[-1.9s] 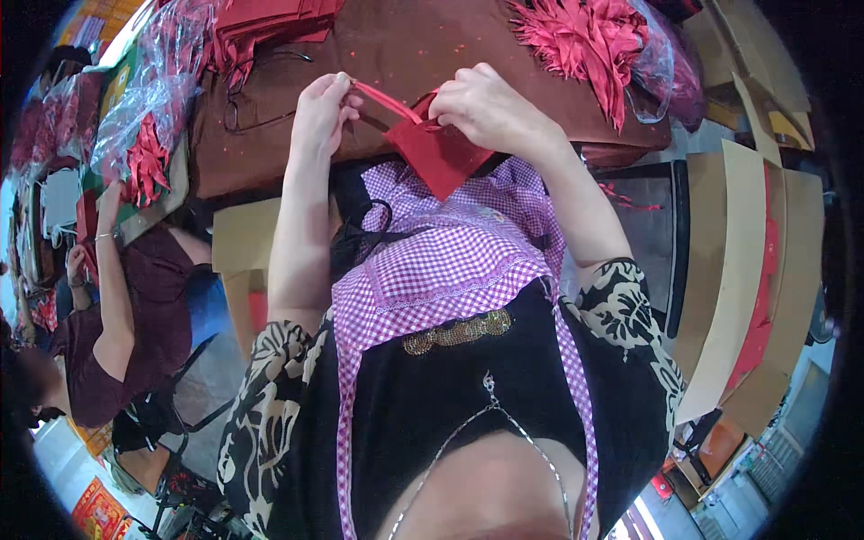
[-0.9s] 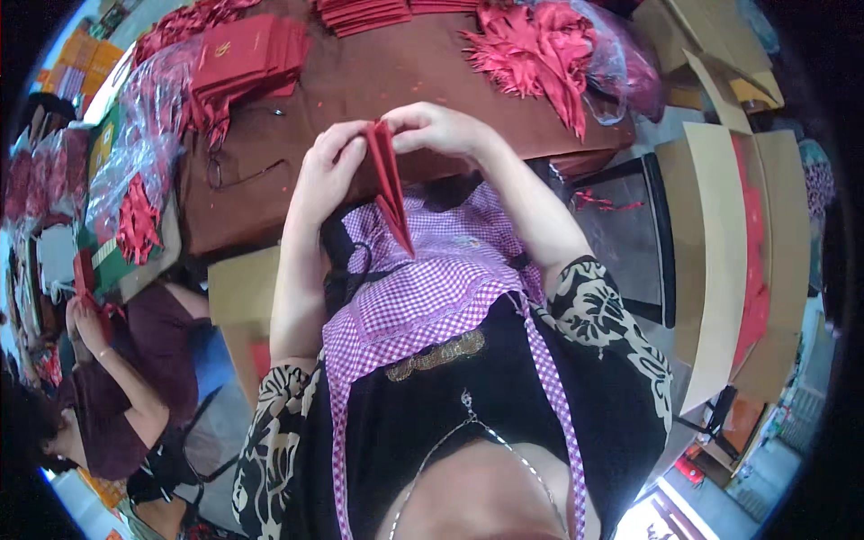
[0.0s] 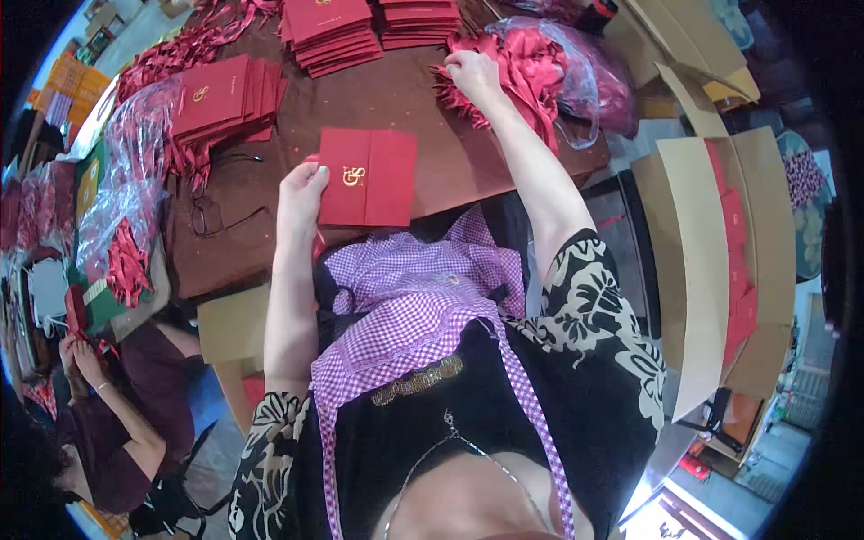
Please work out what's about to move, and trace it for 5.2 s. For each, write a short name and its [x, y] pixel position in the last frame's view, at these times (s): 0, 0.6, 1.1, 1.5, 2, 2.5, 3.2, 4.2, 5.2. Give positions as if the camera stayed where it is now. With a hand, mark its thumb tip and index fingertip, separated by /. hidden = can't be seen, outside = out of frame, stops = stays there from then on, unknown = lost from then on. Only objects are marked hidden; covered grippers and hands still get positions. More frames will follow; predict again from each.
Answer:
red paper gift bag with gold logo: [367, 177] [370, 172] [370, 176] [372, 184] [369, 192] [368, 192] [365, 198] stops
red satin ribbon: [317, 243] [308, 160] [313, 151] hidden hidden hidden hidden [321, 162] hidden
left hand: [324, 167]/[331, 164] [329, 172]/[332, 157] [329, 168]/[329, 152] [346, 164]/[347, 149] [347, 170]/[346, 150] [348, 172]/[350, 152] [350, 174]/[348, 156] [354, 175]/[349, 151] [348, 169]/[349, 161]
right hand: [448, 66]/[447, 60] [440, 72]/[445, 66] [410, 78]/[410, 69] [372, 164]/[371, 159] [371, 157]/[370, 152] [364, 159]/[367, 156] [359, 163]/[362, 159] [364, 157]/[368, 154] [367, 169]/[366, 158]

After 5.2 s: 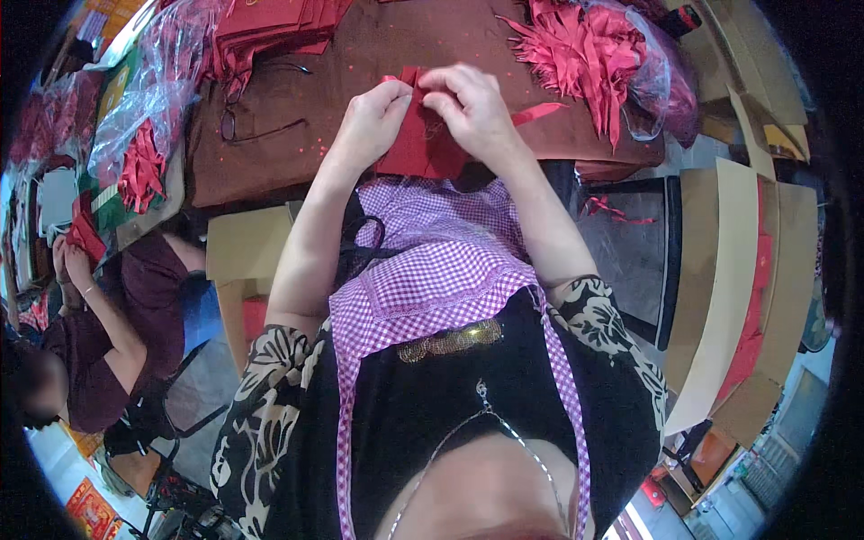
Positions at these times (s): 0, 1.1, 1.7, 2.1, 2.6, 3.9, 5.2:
red paper gift bag with gold logo: [423, 132] [451, 141] [432, 106] [435, 105] [439, 104] [451, 102] [451, 100]
red satin ribbon: hidden [402, 93] [369, 83] [372, 82] [380, 74] [396, 70] [408, 64]
red satin ribbon: [527, 115] [459, 103] [467, 72] [471, 72] [468, 65] [456, 72] [458, 70]
left hand: [407, 97]/[409, 89] [400, 128]/[396, 121] [383, 111]/[386, 107] [380, 112]/[386, 105] [388, 107]/[393, 100] [401, 103]/[406, 96] [410, 107]/[415, 95]
right hand: [429, 100]/[431, 88] [449, 85]/[443, 84] [506, 103]/[509, 93] [525, 82]/[511, 72] [505, 101]/[493, 80] [426, 105]/[428, 99] [428, 104]/[429, 95]

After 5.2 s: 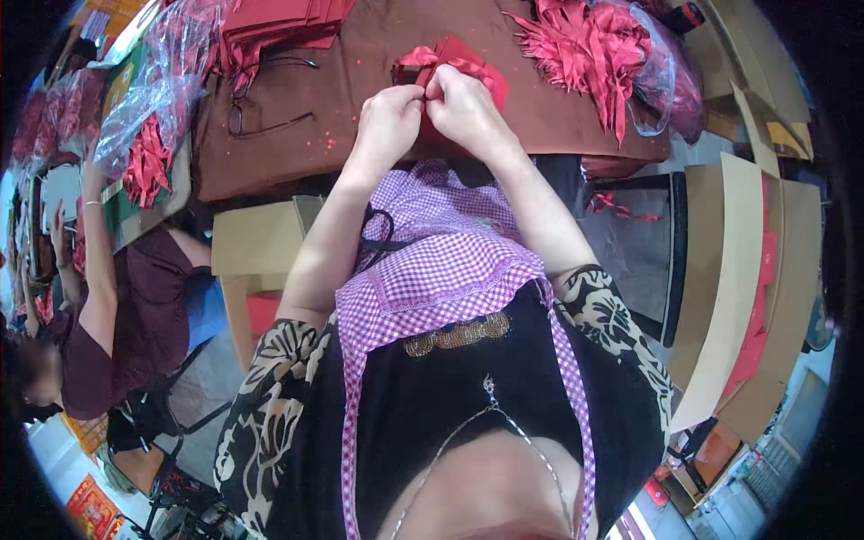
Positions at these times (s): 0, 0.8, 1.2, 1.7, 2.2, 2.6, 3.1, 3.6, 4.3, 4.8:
red paper gift bag with gold logo: [459, 94] [458, 112] [466, 110] [456, 112] [452, 124] [448, 159] [453, 151] [415, 117] outside [277, 0]
red satin ribbon: [416, 58] [409, 62] [417, 66] [421, 65] [421, 75] [420, 87] [417, 104] [349, 70] hidden hidden
red satin ribbon: [466, 65] [470, 72] [473, 76] [463, 102] [453, 132] [444, 157] [426, 125] [406, 92] hidden hidden
left hand: [418, 101]/[423, 89] [408, 104]/[412, 94] [418, 107]/[420, 97] [410, 107]/[417, 100] [415, 119]/[409, 120] [395, 121]/[392, 124] [341, 118]/[352, 120] [367, 96]/[380, 89] [186, 22]/[200, 18] outside/[214, 7]
right hand: [436, 98]/[436, 89] [431, 107]/[439, 98] [435, 105]/[433, 95] [431, 110]/[433, 95] [436, 115]/[439, 109] [450, 141]/[455, 142] [460, 125]/[456, 126] [463, 71]/[466, 48] outside [247, 34]/[253, 0]

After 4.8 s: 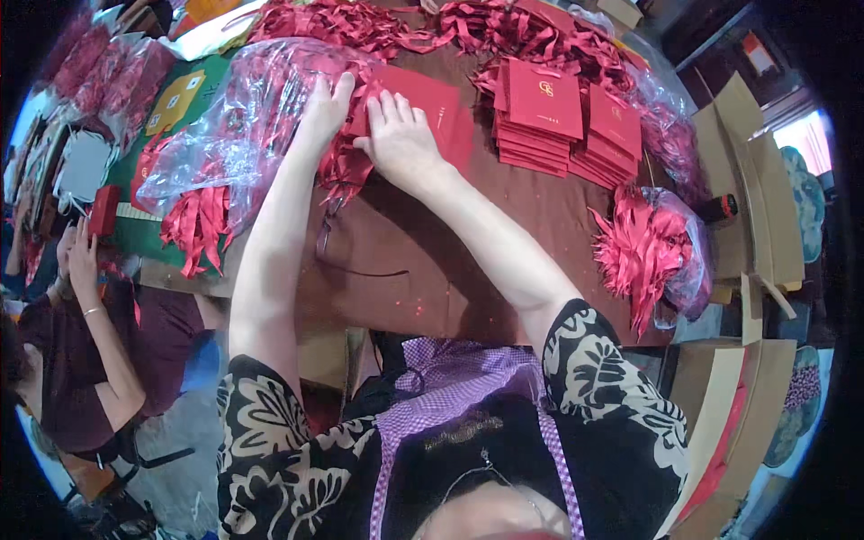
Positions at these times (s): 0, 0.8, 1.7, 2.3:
red paper gift bag with gold logo: [412, 115] [417, 119] [548, 191] [570, 190]
stack of red paper gift bags: [409, 132] [410, 141] [535, 209] [564, 206]
left hand: [354, 72]/[335, 71] [405, 100]/[379, 97] [538, 184]/[488, 147] [563, 191]/[508, 159]
right hand: [367, 136]/[388, 99] [467, 118]/[459, 134] [566, 211]/[558, 195] [593, 199]/[592, 178]

